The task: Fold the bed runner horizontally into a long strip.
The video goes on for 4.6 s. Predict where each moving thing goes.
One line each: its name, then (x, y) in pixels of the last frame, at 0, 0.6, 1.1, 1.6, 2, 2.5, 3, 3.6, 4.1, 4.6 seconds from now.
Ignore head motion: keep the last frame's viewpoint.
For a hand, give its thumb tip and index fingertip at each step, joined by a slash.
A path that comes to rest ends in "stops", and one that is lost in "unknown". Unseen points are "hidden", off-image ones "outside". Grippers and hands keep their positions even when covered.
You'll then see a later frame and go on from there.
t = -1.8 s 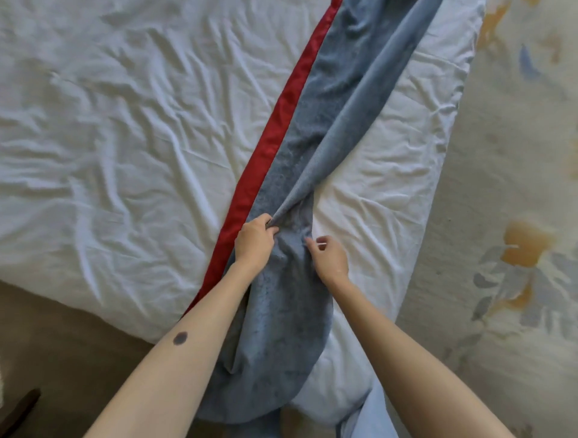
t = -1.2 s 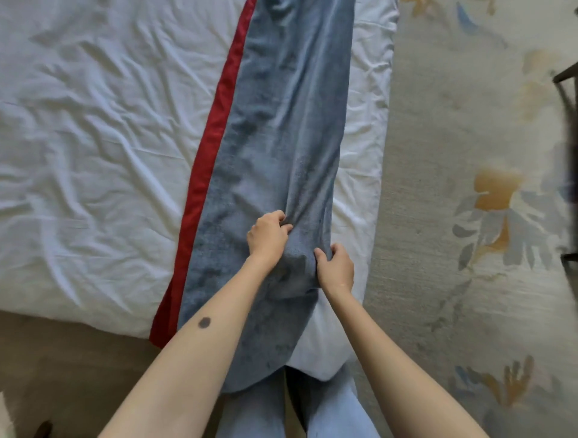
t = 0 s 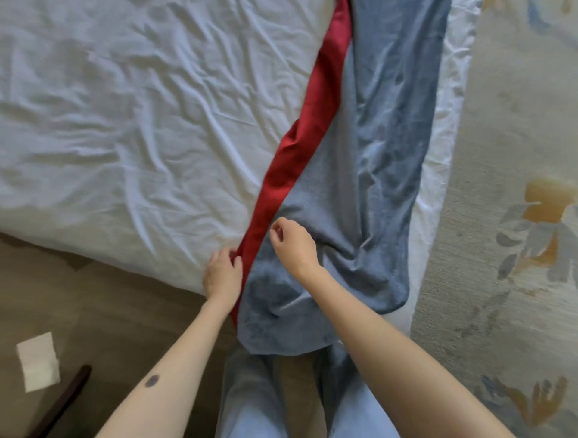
blue-gray bed runner with red stripe: (348, 158) (310, 148) (266, 161) (276, 158) (316, 163) (310, 177) (313, 175) (309, 181) (316, 190) (315, 188)
left hand: (237, 257)/(234, 252) (172, 266)/(173, 271) (139, 282)/(138, 286) (150, 264)/(148, 257) (292, 262)/(289, 261) (338, 286)/(332, 284) (325, 272)/(326, 262) (322, 251)/(317, 247) (338, 309)/(334, 301) (338, 304)/(334, 300)
right hand: (274, 229)/(273, 233) (215, 220)/(206, 216) (174, 228)/(171, 228) (177, 227)/(174, 215) (321, 237)/(322, 234) (375, 299)/(369, 287) (375, 261)/(369, 256) (347, 287)/(345, 289) (345, 351)/(355, 358) (348, 350)/(349, 352)

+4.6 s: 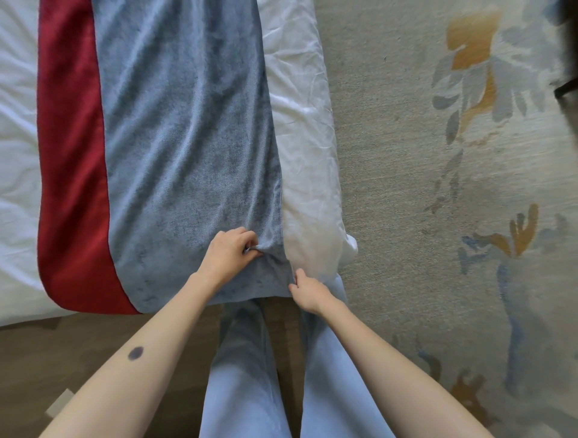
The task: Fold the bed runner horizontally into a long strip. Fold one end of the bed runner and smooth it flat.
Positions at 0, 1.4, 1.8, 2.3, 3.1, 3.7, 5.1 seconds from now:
blue-gray bed runner with red stripe: (163, 149) (166, 140) (166, 122) (165, 99) (139, 72) outside outside
left hand: (258, 251)/(252, 249) (231, 240)/(224, 229) (182, 227)/(179, 222) (30, 249)/(31, 246) (23, 202)/(29, 198) outside outside
right hand: (292, 286)/(296, 286) (289, 211)/(294, 217) (283, 197)/(291, 196) (103, 199)/(109, 205) (113, 167)/(123, 175) outside unknown

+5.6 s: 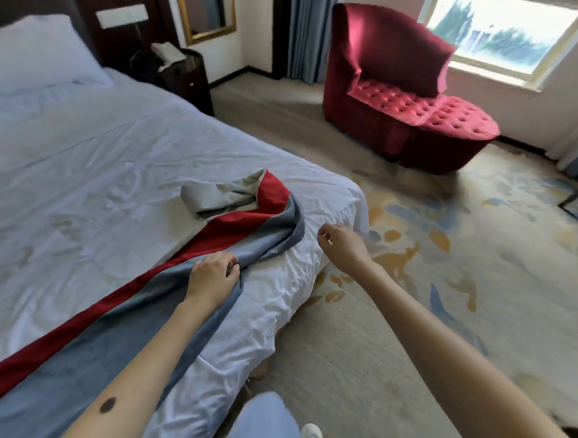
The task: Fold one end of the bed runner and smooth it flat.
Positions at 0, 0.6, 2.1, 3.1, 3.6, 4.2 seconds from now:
blue-gray bed runner with red stripe: (163, 294) (163, 294) (235, 296) (195, 353) (201, 335) (246, 255)
left hand: (235, 263)/(234, 262) (216, 237)/(216, 238) (233, 186)/(230, 188) (174, 285)/(174, 287) (172, 256)/(174, 263) (217, 143)/(216, 154)
right hand: (318, 231)/(319, 237) (271, 185)/(270, 191) (236, 191)/(235, 193) (200, 219)/(205, 218) (220, 197)/(217, 197) (287, 115)/(284, 115)

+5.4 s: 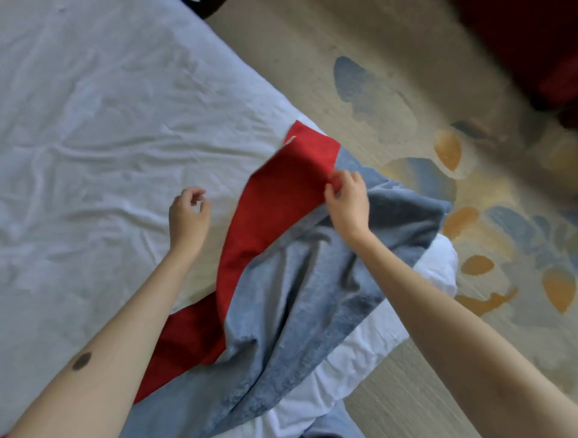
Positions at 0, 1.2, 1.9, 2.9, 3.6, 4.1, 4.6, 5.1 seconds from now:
blue-gray bed runner with red stripe: (280, 294) (172, 372) (139, 375) outside (62, 422) (71, 429) (125, 391) (114, 403)
left hand: (200, 205)/(199, 198) (105, 303)/(109, 299) (87, 303)/(74, 296) (2, 394)/(5, 394) outside (59, 395)/(64, 388) outside outside
right hand: (321, 190)/(320, 184) (192, 241)/(186, 239) (137, 243)/(128, 233) (48, 338)/(46, 341) (41, 308)/(43, 306) (66, 347)/(57, 337) outside/(215, 424) (226, 386)/(217, 388)

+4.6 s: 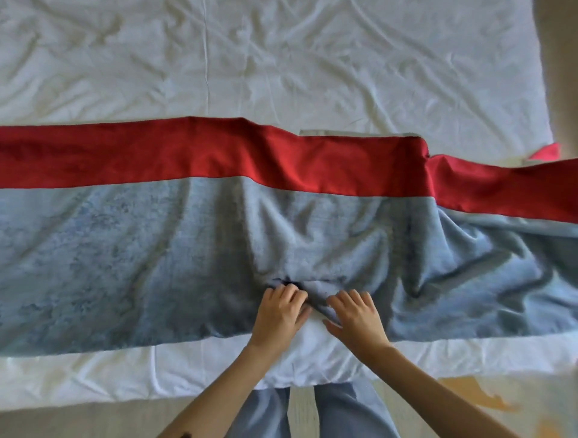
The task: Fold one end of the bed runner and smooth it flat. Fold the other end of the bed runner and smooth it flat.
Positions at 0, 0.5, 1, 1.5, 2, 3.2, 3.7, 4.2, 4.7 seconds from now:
blue-gray bed runner with red stripe: (280, 235) (302, 238) (318, 243) (326, 252) (370, 319) (370, 319) (370, 319) (486, 269) outside
left hand: (307, 310)/(299, 305) (287, 313)/(287, 310) (274, 290)/(278, 289) (281, 332)/(283, 331) (324, 303)/(322, 298) (497, 407)/(490, 394) outside/(575, 291) outside outside
right hand: (329, 338)/(332, 317) (362, 297)/(363, 293) (352, 279)/(353, 274) (348, 320)/(351, 312) (358, 288)/(361, 281) outside/(571, 284) (564, 204)/(546, 198) outside/(572, 198) outside

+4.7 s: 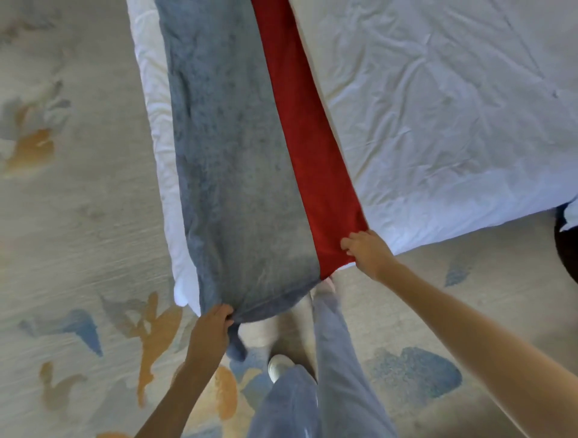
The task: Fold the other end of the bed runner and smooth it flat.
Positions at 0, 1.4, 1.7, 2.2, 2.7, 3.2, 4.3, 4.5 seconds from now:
blue-gray bed runner with red stripe: (253, 140) (256, 145) (260, 168) (260, 179) (272, 217) (276, 249) (265, 190) (252, 149)
left hand: (226, 319)/(231, 319) (265, 281)/(256, 283) (253, 266)/(225, 273) (223, 285)/(220, 285) (208, 348)/(207, 349) (220, 344)/(216, 346) (205, 288)/(208, 286) (202, 262)/(206, 263)
right hand: (349, 246)/(342, 248) (336, 232)/(337, 228) (343, 235)/(351, 232) (352, 248)/(353, 250) (374, 288)/(374, 289) (371, 308)/(372, 309) (352, 232)/(352, 230) (353, 203)/(352, 204)

